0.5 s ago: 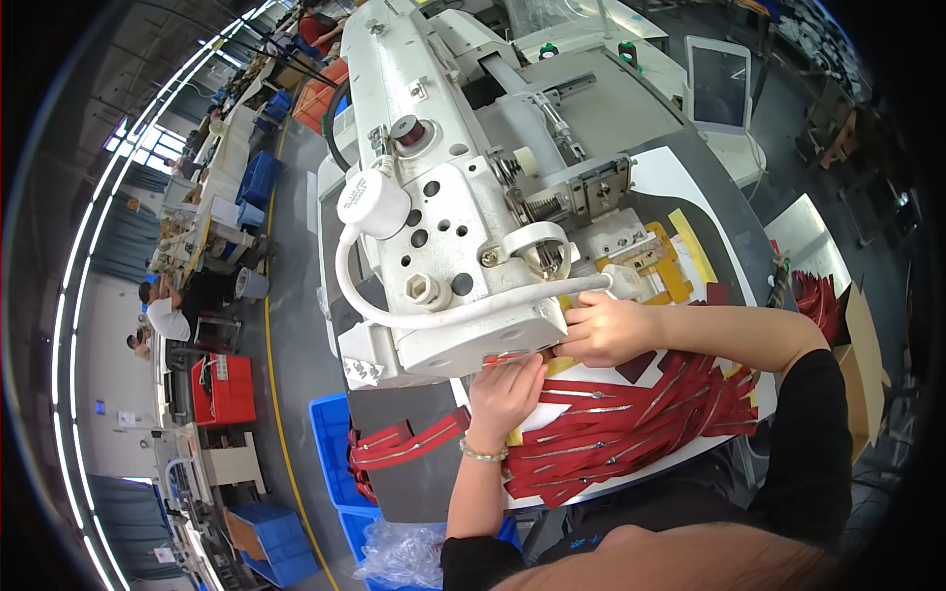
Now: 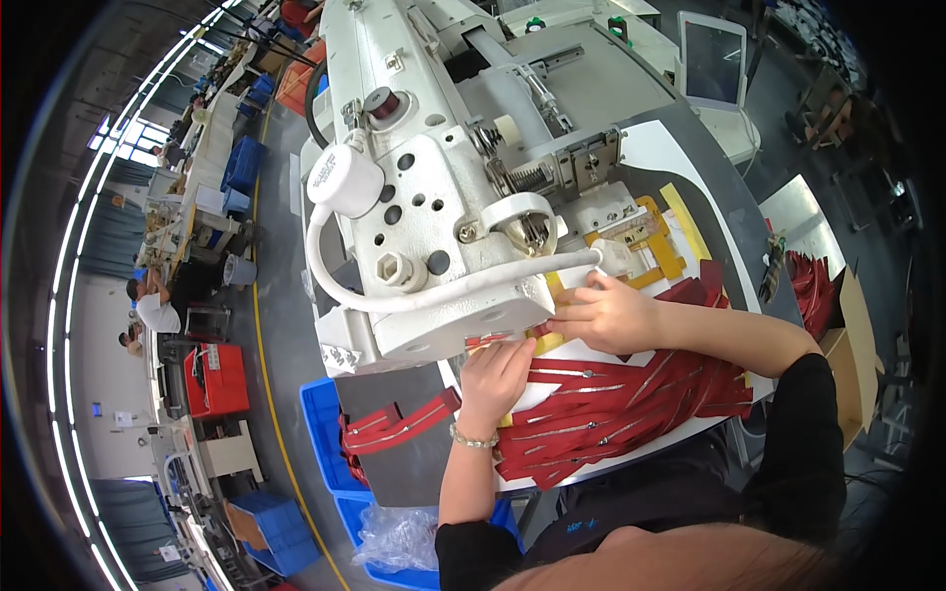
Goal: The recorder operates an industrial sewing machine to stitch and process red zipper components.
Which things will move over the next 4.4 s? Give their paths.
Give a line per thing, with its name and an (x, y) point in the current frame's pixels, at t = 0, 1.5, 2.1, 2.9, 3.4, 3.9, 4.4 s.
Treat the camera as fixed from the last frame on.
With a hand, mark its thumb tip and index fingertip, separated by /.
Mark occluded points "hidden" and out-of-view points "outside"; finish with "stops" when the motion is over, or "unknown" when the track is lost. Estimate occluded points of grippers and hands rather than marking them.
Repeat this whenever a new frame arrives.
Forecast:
red zipper: (585, 374) (590, 375) (620, 288) (613, 287) (614, 288) (645, 267) (657, 264)
left hand: (527, 350)/(529, 341) (550, 405)/(547, 397) (583, 343)/(585, 323) (609, 362)/(580, 316) (608, 367)/(580, 320) (603, 392)/(598, 358) (600, 396)/(585, 351)
right hand: (583, 334)/(561, 330) (634, 374)/(635, 377) (680, 267)/(660, 252) (684, 263)/(661, 253) (639, 277)/(618, 265) (579, 302)/(567, 289) (621, 309)/(588, 309)

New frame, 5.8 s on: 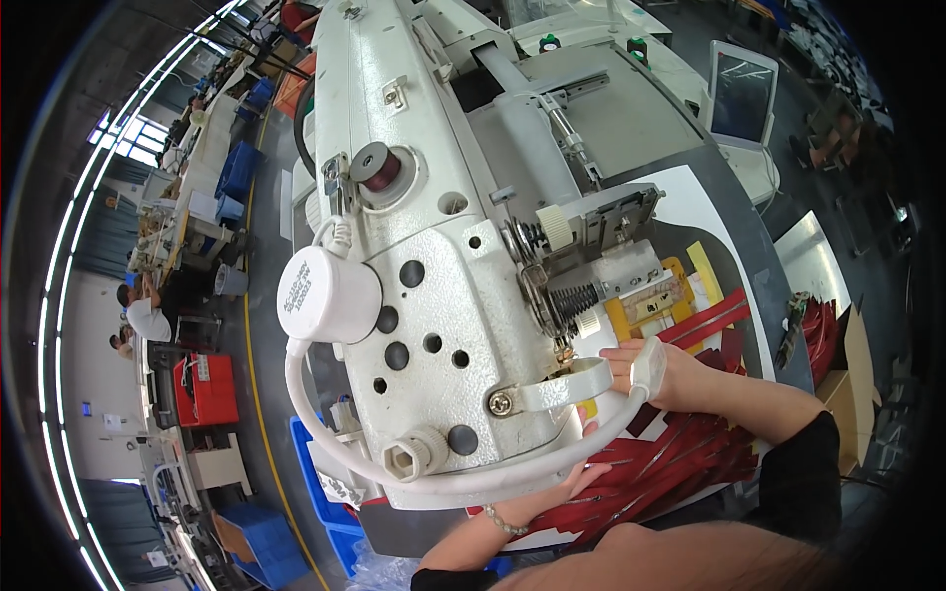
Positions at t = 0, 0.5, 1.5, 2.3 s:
red zipper: (683, 334) (680, 337) (719, 314) (684, 332)
right hand: (630, 388)/(606, 383) (629, 391)/(602, 379) (631, 390)/(609, 381) (614, 405)/(590, 400)

